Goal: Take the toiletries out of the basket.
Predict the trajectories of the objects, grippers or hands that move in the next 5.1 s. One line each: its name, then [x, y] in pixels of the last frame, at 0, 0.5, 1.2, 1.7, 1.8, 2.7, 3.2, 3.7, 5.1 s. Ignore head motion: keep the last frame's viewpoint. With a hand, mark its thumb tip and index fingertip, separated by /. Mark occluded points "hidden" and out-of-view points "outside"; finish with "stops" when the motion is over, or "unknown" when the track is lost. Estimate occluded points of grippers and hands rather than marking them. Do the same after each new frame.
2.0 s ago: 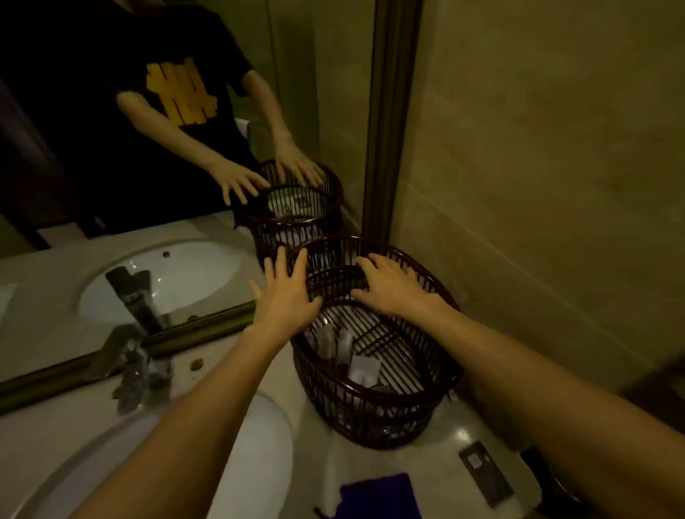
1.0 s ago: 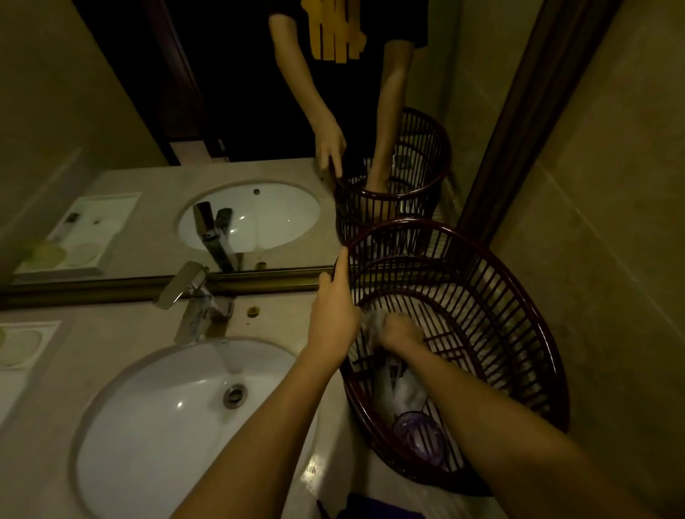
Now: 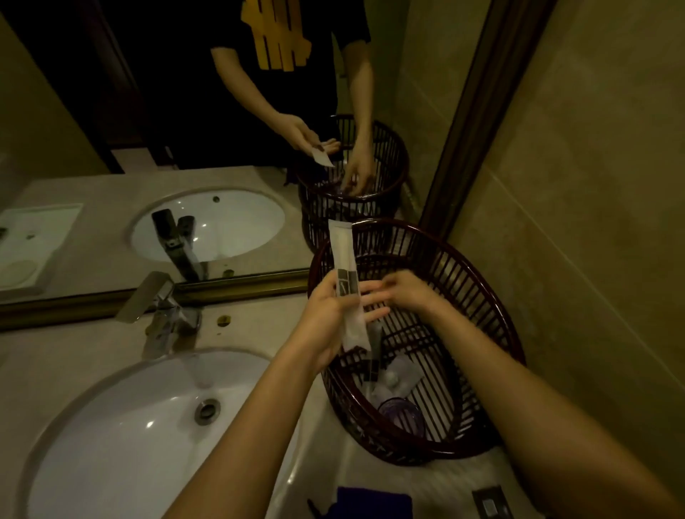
long white comb packet: [348, 285] [349, 288] [342, 279] [341, 286] [341, 286] [345, 284] [343, 274] [338, 271] hidden
small square white sachet: [400, 376] [403, 336] [349, 295] [346, 291] [344, 289] [349, 290] [356, 290] [349, 290] [361, 297]
long white toothbrush packet: [372, 366] [372, 366] [372, 366] [372, 366] [372, 366] [399, 263] [351, 300] [347, 303] [352, 309]
small round white soap: hidden [381, 379] [381, 379] [381, 379] [381, 379] [381, 379] [381, 379] [381, 379] [355, 288]
left hand: [362, 301]/[362, 272] [358, 316]/[356, 259] [340, 261]/[370, 270] [356, 290]/[345, 262] [354, 291]/[344, 260] [340, 262]/[366, 267] [356, 277]/[360, 265] [357, 288]/[356, 264] [360, 284]/[363, 270]
right hand: [375, 291]/[374, 296] [410, 338]/[406, 328] [345, 306]/[339, 298] [370, 319]/[378, 320] [366, 335]/[375, 336] [401, 239]/[403, 241] [396, 255]/[395, 259] [374, 367]/[379, 349] [383, 292]/[391, 313]

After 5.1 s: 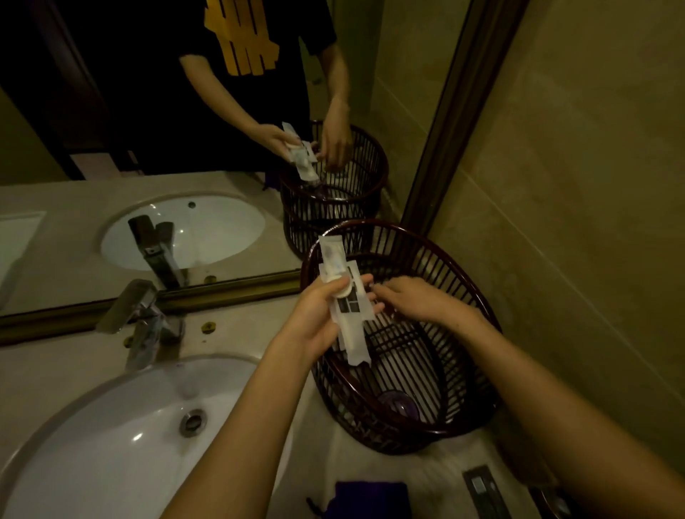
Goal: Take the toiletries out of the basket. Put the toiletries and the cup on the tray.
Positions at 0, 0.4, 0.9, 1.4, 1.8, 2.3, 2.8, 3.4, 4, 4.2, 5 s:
small square white sachet: [356, 291] [354, 289] [354, 289] [340, 283] [273, 312] outside outside outside outside outside outside
long white toothbrush packet: [348, 304] [345, 302] [345, 301] [329, 299] [260, 333] outside outside outside outside outside outside
small round white soap: [342, 287] [339, 287] [337, 286] [314, 283] [241, 313] outside outside outside outside outside outside
purple glass cup: [398, 408] [398, 408] [396, 391] [401, 301] [371, 293] [64, 434] outside outside outside outside outside
left hand: [352, 281]/[353, 268] [349, 283]/[348, 266] [348, 281]/[349, 264] [329, 276]/[337, 260] [255, 309]/[267, 283] outside outside outside outside outside outside
right hand: [372, 288]/[381, 308] [396, 388]/[395, 376] [399, 389]/[371, 369] [406, 308]/[383, 280] [385, 262]/[345, 266] [127, 375]/[89, 376] outside outside outside outside outside

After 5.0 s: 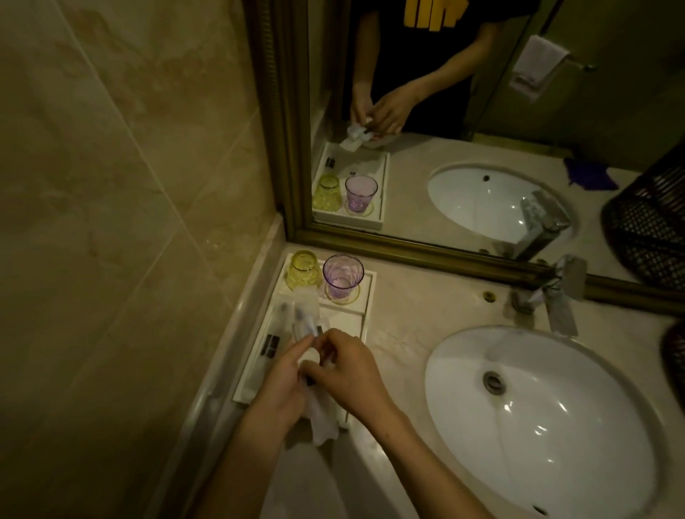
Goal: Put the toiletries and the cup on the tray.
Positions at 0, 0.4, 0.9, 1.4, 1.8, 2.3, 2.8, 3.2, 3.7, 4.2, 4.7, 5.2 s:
long white comb packet: hidden hidden hidden hidden [294, 352] [281, 367] [289, 372] [260, 372] [296, 375] [314, 357] stops
small square white sachet: [305, 346] [299, 342] [298, 342] [304, 347] [324, 328] [340, 335] [340, 329] stops
long white toothbrush packet: [315, 375] [294, 363] [292, 362] [297, 368] [305, 366] [296, 377] [306, 367] [308, 346] [299, 350] [290, 355] stops
small round white soap: [309, 360] [351, 354] hidden hidden hidden hidden hidden hidden hidden [329, 407] stops
left hand: [313, 335]/[323, 334] [292, 328]/[305, 322] [290, 329]/[301, 319] [293, 335]/[305, 324] [296, 342]/[307, 331] [288, 351]/[290, 337] [292, 350]/[298, 336] [268, 364]/[274, 347] [300, 366]/[311, 352] [286, 401]/[293, 375] [287, 407]/[287, 375] [308, 412]/[309, 378]
right hand: [308, 366]/[317, 355] [344, 354]/[346, 363] [319, 392]/[324, 381] [337, 346]/[333, 354] [347, 336]/[344, 344] [357, 333]/[360, 343] [307, 373]/[316, 382] [308, 349]/[313, 361] [301, 334]/[305, 346] [340, 333]/[335, 334] [311, 353]/[294, 334] [338, 355]/[322, 331]

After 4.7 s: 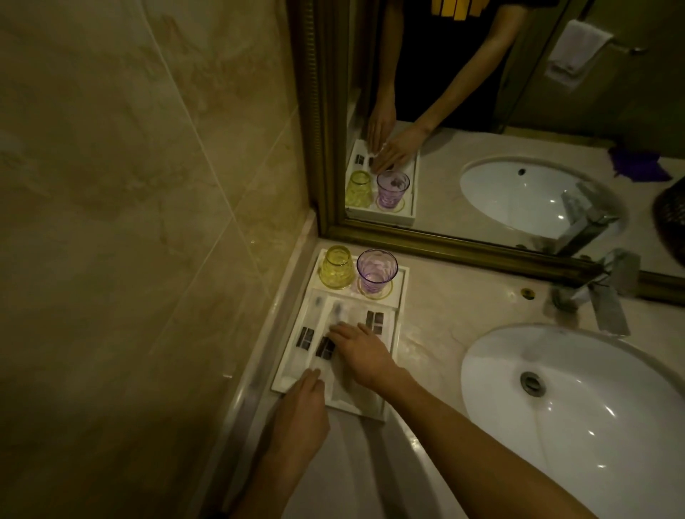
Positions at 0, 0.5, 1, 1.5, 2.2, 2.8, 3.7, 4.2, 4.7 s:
left hand: [324, 398]/[323, 367] [344, 403]/[344, 371] [354, 407]/[357, 374] [350, 398]/[352, 367] [350, 409]/[348, 377] [349, 398]/[346, 367] [346, 401]/[345, 368] [344, 402]/[345, 370] [351, 397]/[353, 362]
right hand: [346, 347]/[328, 327] [372, 350]/[356, 325] [398, 344]/[383, 313] [372, 386]/[373, 378] [393, 360]/[376, 338] [372, 288]/[376, 262] [378, 276]/[397, 249] [367, 285]/[365, 254] [390, 305]/[380, 290]

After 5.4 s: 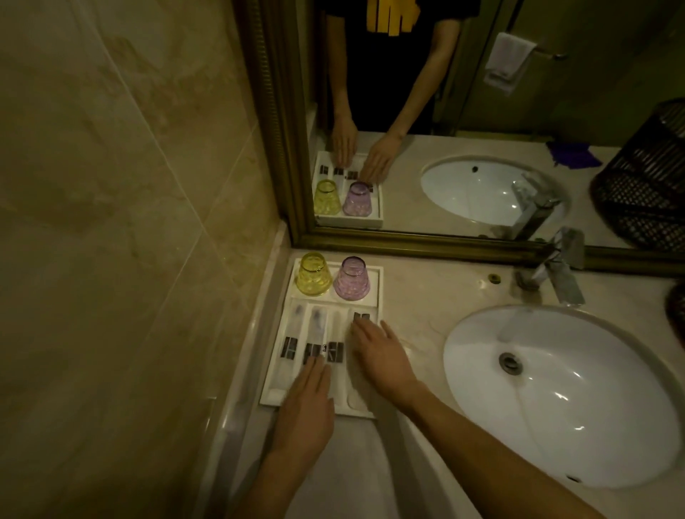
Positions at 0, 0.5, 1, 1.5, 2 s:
small square white sachet: [361, 322] [361, 322] [357, 324] [360, 345] [356, 341]
left hand: [331, 390]/[324, 355] [333, 395]/[328, 364] [333, 406]/[323, 373] stops
right hand: [362, 343]/[355, 320] [374, 343]/[364, 318] [371, 349]/[362, 339] [373, 326]/[360, 318] [358, 343]/[357, 339]

